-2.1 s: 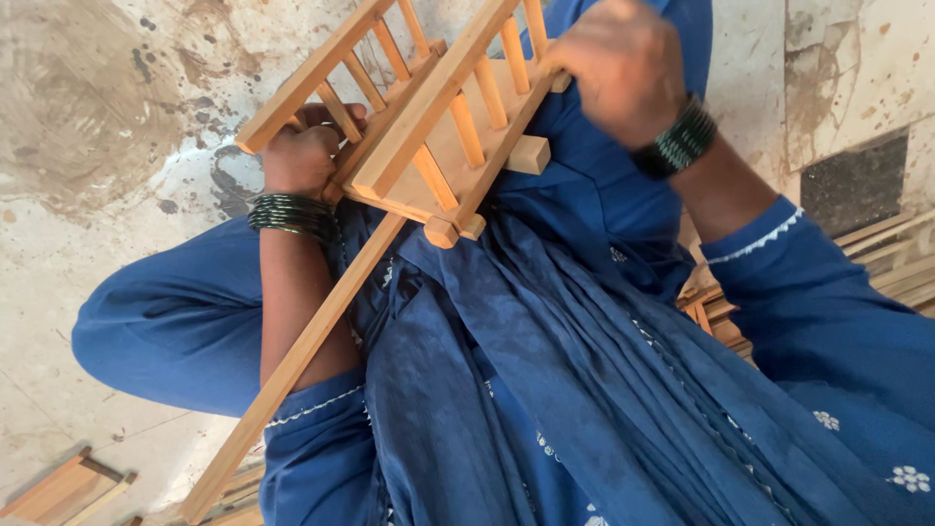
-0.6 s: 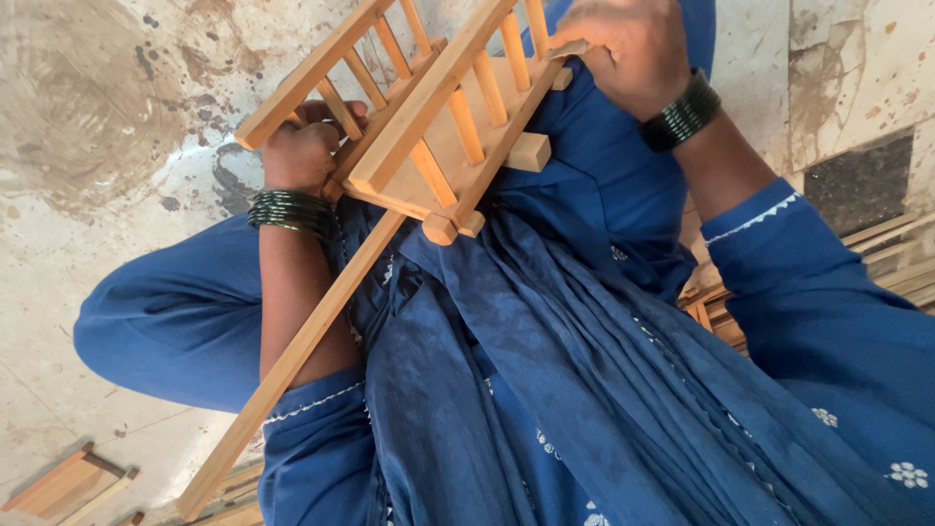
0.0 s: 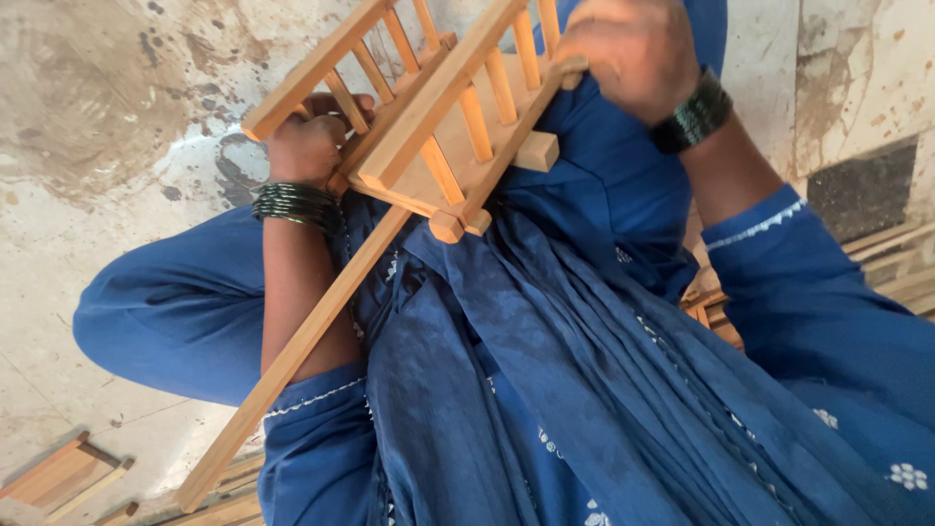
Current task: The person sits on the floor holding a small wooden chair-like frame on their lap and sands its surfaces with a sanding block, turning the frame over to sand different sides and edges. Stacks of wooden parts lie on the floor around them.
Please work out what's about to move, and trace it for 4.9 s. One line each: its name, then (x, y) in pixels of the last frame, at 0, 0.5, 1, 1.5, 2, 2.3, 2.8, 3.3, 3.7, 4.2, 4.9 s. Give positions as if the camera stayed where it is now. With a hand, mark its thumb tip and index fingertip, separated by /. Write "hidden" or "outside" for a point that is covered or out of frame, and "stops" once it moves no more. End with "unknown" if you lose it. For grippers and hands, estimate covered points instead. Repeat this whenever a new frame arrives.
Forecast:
small wooden cart frame with railings and long pole: (437, 117) (434, 114) (437, 111) (439, 108) (438, 110) (438, 112) (443, 109) (452, 104) (449, 104) (435, 85) (417, 78)
small piece of sandpaper: (571, 66) (545, 105) (516, 148) (529, 129) (508, 173) (433, 235) (431, 214) (440, 216) (447, 218) (457, 220) (441, 205)
left hand: (335, 131)/(359, 107) (336, 130)/(360, 106) (341, 126)/(360, 103) (340, 125)/(359, 104) (341, 124)/(362, 105) (343, 123)/(363, 102) (343, 118)/(363, 102) (354, 114)/(371, 98) (353, 116)/(369, 98) (339, 112)/(341, 84) (332, 117)/(339, 90)
right hand: (577, 44)/(558, 63) (548, 98)/(533, 111) (519, 114)/(506, 125) (533, 111)/(518, 125) (510, 150)/(494, 161) (446, 227)/(438, 212) (442, 201)/(464, 202) (461, 210)/(467, 209) (451, 209)/(461, 201) (472, 192)/(433, 163) (447, 185)/(425, 154)

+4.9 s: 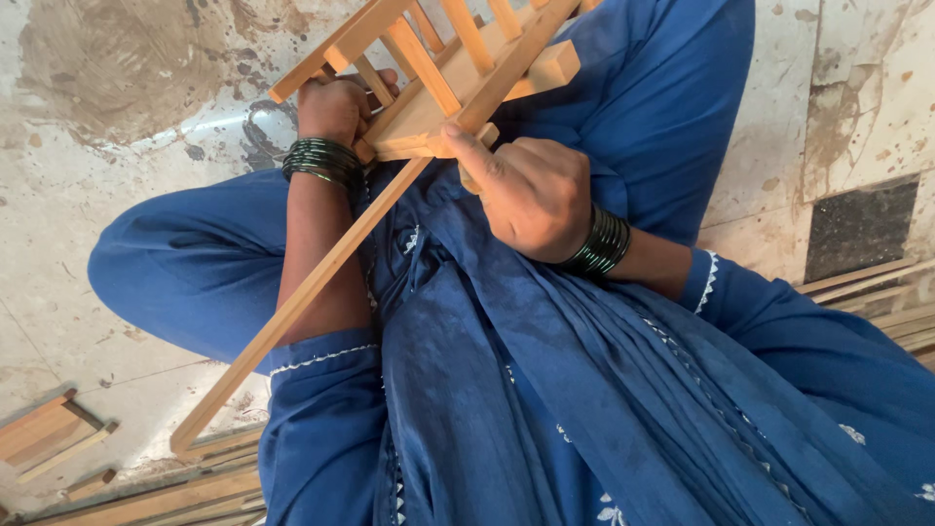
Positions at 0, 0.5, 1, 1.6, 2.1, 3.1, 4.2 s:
small wooden cart frame with railings and long pole: (446, 70) (446, 80) (429, 82) (427, 87) (429, 86) (437, 100) (429, 93)
small piece of sandpaper: (469, 178) (464, 185) (505, 97) (502, 75) (521, 73) hidden hidden
left hand: (359, 100)/(368, 74) (376, 68)/(363, 34) (347, 90)/(354, 102) (347, 108)/(350, 107) (345, 100)/(350, 106) (358, 90)/(352, 52) (337, 91)/(346, 98)
right hand: (476, 161)/(461, 124) (481, 155)/(462, 145) (510, 133)/(491, 114) (498, 127)/(486, 113) (512, 112)/(500, 103) (620, 15)/(613, 22) unknown

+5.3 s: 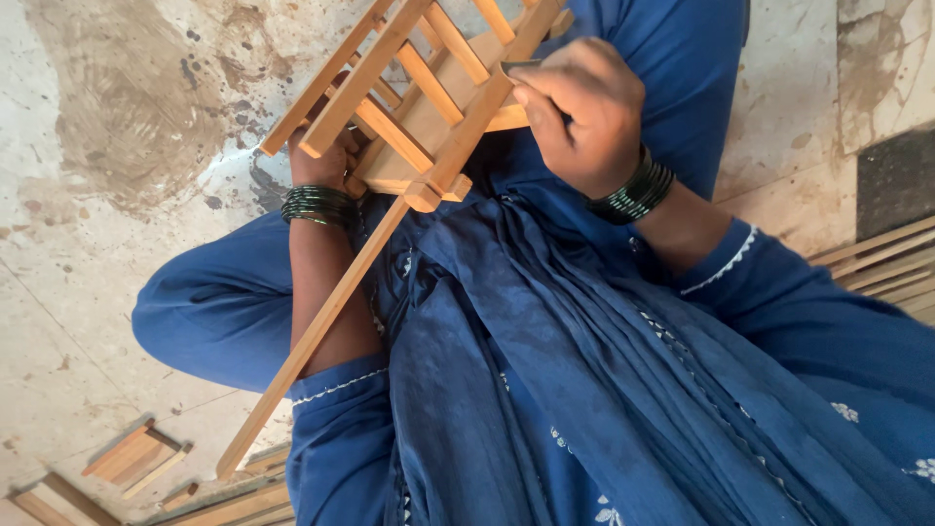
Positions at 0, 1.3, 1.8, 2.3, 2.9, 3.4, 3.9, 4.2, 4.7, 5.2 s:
small wooden cart frame with railings and long pole: (421, 99) (389, 74) (389, 69) (411, 85) (421, 118) (437, 114) (441, 117) (439, 117) (445, 117) (448, 111)
small piece of sandpaper: (519, 70) (446, 95) (443, 93) (485, 97) (493, 116) (481, 177) (475, 190) (494, 30) (509, 40) (551, 29)
left hand: (342, 131)/(347, 129) (342, 136)/(340, 101) (344, 135)/(337, 94) (344, 134)/(346, 122) (360, 128)/(346, 78) (355, 138)/(352, 74) (361, 135)/(355, 75) (359, 137)/(354, 75) (365, 134)/(359, 76) (365, 131)/(358, 74)
right hand: (522, 99)/(516, 85) (458, 111)/(453, 100) (459, 121)/(448, 112) (494, 115)/(486, 108) (512, 135)/(490, 130) (504, 181)/(482, 179) (514, 194)/(494, 189) (523, 70)/(491, 47) (517, 88)/(493, 66) (560, 71)/(534, 60)

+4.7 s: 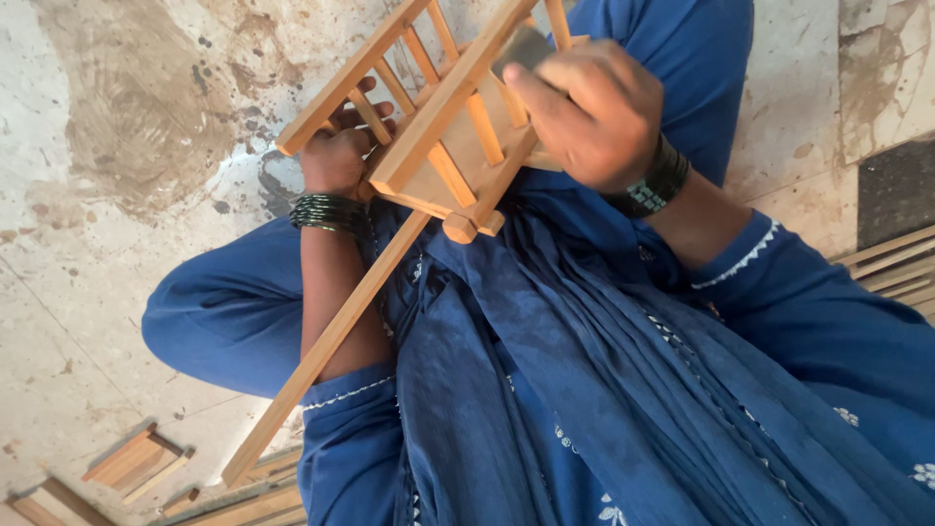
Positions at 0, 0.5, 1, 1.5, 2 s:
small piece of sandpaper: (522, 51) (562, 41) (573, 9) outside (573, 53)
right hand: (528, 98)/(505, 77) (571, 81)/(545, 71) (588, 50)/(559, 34) (621, 30)/(583, 28) (598, 67)/(579, 57)

